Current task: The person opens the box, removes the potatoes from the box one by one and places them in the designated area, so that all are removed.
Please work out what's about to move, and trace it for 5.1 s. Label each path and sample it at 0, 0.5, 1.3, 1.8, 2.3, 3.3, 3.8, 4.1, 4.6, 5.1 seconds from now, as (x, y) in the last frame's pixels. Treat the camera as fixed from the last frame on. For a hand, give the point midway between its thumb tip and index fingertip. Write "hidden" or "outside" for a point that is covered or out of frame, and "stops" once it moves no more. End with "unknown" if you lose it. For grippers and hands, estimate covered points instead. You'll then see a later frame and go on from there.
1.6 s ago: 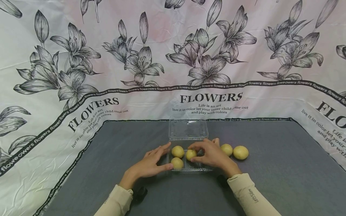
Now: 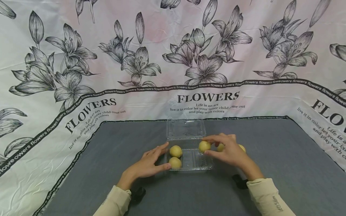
small yellow potato: (204, 147) (211, 143) (224, 138) (232, 136) (240, 136) (253, 147) (252, 152) stops
right hand: (206, 146) (213, 143) (226, 137) (233, 135) (240, 135) (253, 145) (251, 150) (250, 149) (250, 149) (251, 147)

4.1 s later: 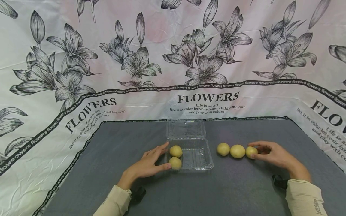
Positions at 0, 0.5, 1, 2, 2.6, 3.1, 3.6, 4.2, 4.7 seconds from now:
right hand: (250, 150) (250, 150) (250, 147) (242, 139) (233, 139) (226, 140) (218, 143) (206, 147) (197, 150)

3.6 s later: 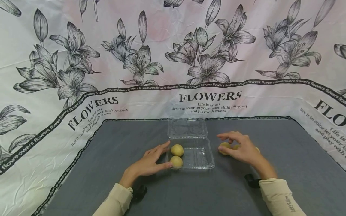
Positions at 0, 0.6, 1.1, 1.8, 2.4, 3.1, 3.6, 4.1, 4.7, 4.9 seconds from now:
right hand: (220, 142) (208, 146) (199, 150) (189, 154) (185, 156) (182, 158) (179, 158) stops

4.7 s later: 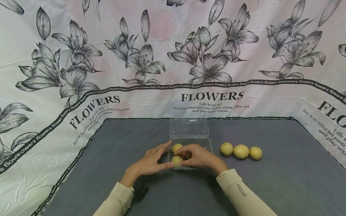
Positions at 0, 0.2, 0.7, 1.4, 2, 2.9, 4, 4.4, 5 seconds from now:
small yellow potato: (177, 162) (177, 162) (178, 162) (179, 161) (181, 158) (188, 155) (197, 151) (201, 150) (208, 150)
right hand: (180, 159) (179, 160) (180, 160) (181, 160) (183, 156) (190, 153) (199, 149) (204, 149) (210, 149)

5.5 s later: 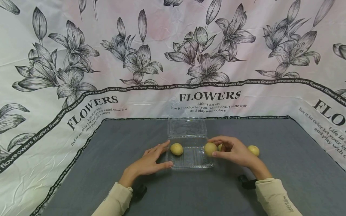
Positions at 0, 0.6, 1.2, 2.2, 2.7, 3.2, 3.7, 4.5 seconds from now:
small yellow potato: (211, 149) (219, 151) (224, 155) (227, 161) stops
right hand: (213, 148) (220, 149) (226, 153) (227, 159) stops

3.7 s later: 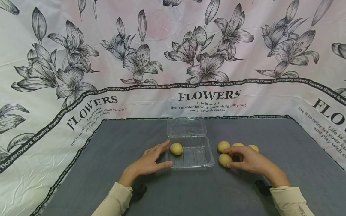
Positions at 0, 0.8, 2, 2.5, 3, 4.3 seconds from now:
right hand: (227, 158) (227, 157) (211, 148) (203, 149) (195, 150) (184, 147)

